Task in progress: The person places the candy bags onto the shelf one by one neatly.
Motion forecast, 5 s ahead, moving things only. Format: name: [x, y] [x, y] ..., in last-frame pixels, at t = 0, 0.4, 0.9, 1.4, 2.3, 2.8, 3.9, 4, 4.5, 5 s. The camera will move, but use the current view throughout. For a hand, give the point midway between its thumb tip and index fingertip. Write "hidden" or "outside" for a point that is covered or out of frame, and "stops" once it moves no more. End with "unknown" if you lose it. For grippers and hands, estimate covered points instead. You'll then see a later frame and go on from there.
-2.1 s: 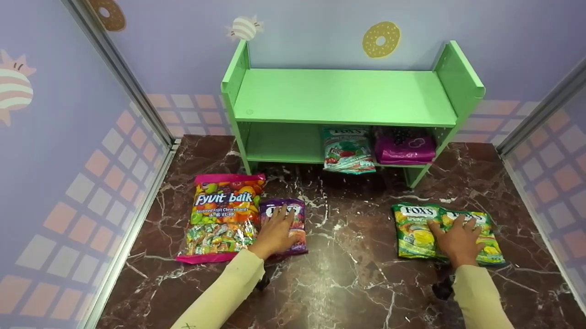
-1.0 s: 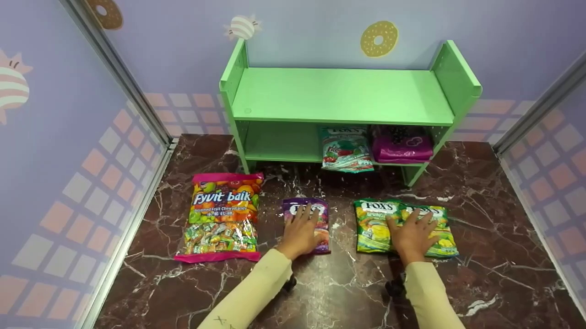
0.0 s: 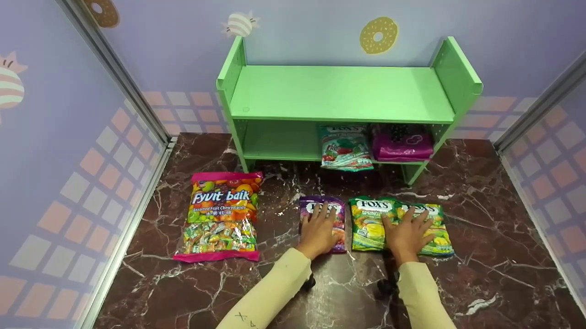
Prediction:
left hand: [335, 217] [336, 216] [336, 215] [342, 215] [340, 210] [323, 206] [267, 205] [262, 206] [235, 213] [205, 213]

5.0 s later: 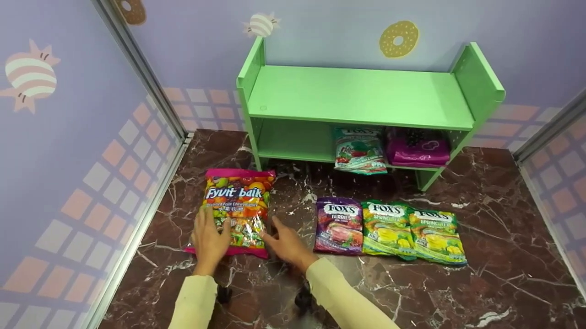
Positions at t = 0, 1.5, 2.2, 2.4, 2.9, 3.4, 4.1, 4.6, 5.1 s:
large pink-edged Fruit baik candy bag: [234, 212] [257, 223] [262, 227] [261, 228] [261, 227] [262, 228] [266, 224] [273, 220] [276, 216]
right hand: [264, 219] [274, 244] [288, 231] [285, 224] [280, 219] [281, 217] [281, 215] [290, 212] [293, 207]

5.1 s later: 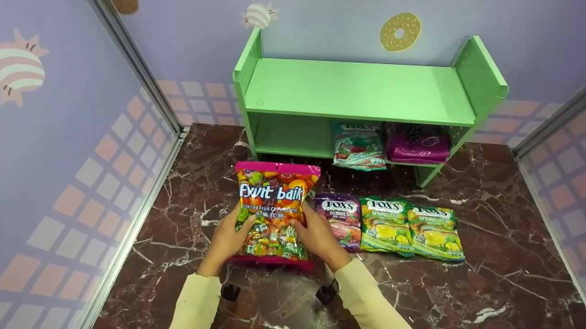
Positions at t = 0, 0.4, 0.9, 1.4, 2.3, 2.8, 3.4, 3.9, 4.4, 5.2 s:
large pink-edged Fruit baik candy bag: [274, 213] [276, 208] [282, 202] [290, 194] [295, 177] [297, 166] [299, 156] [303, 146] [304, 139] [301, 136]
left hand: [245, 203] [248, 197] [253, 191] [260, 182] [266, 162] [266, 151] [267, 137] [272, 129] stops
right hand: [291, 204] [294, 200] [300, 195] [308, 188] [320, 165] [322, 154] [325, 140] [329, 132] [323, 135] [315, 137]

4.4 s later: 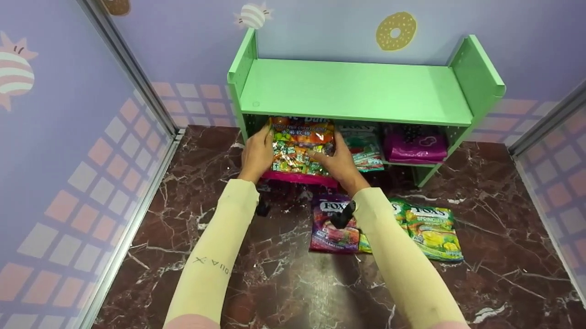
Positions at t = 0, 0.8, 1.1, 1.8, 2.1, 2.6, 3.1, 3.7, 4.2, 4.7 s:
left hand: [269, 125] [268, 129] [270, 134] [291, 128] unknown
right hand: [320, 136] [311, 138] [309, 138] [306, 141] [307, 142] [308, 142] [316, 146] [334, 168] [346, 183] [349, 195]

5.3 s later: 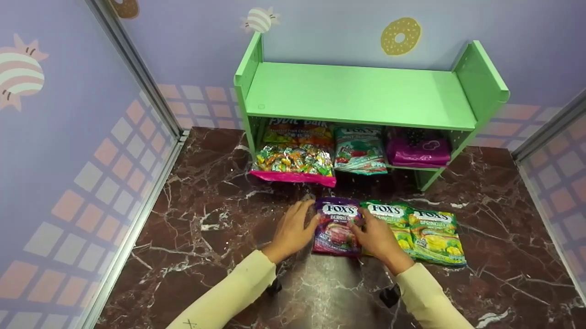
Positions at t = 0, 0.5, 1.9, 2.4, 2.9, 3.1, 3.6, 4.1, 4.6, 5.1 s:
purple Fox's Berries candy bag: [337, 226] [337, 226] [327, 228] [325, 229] [325, 231] [325, 230] [326, 229] [331, 229] [335, 228] [338, 221]
left hand: [315, 204] [314, 214] [308, 231] [313, 236] [311, 236] [312, 236] [312, 234] [316, 236] [320, 234] [322, 228]
right hand: [349, 212] [349, 217] [340, 231] [333, 240] [335, 237] [334, 237] [336, 237] [340, 237] [345, 236] [349, 229]

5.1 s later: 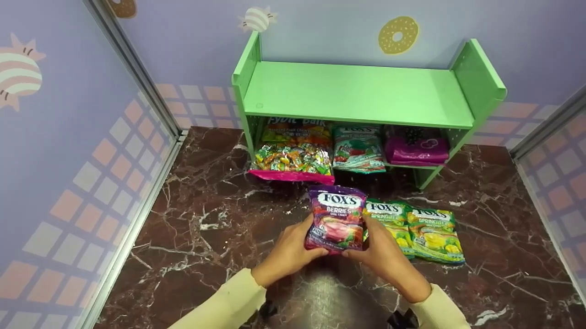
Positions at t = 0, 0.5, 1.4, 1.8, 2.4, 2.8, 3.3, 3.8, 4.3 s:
purple Fox's Berries candy bag: [337, 219] [339, 211] [342, 189] [344, 176] [347, 162] [348, 150] [349, 134] [351, 123] [354, 112]
left hand: [321, 226] [321, 217] [323, 197] [322, 187] [325, 171] [327, 159] [330, 143] [332, 131] [334, 119]
right hand: [348, 227] [351, 219] [357, 200] [358, 189] [362, 175] [361, 161] [364, 146] [365, 133] [367, 121]

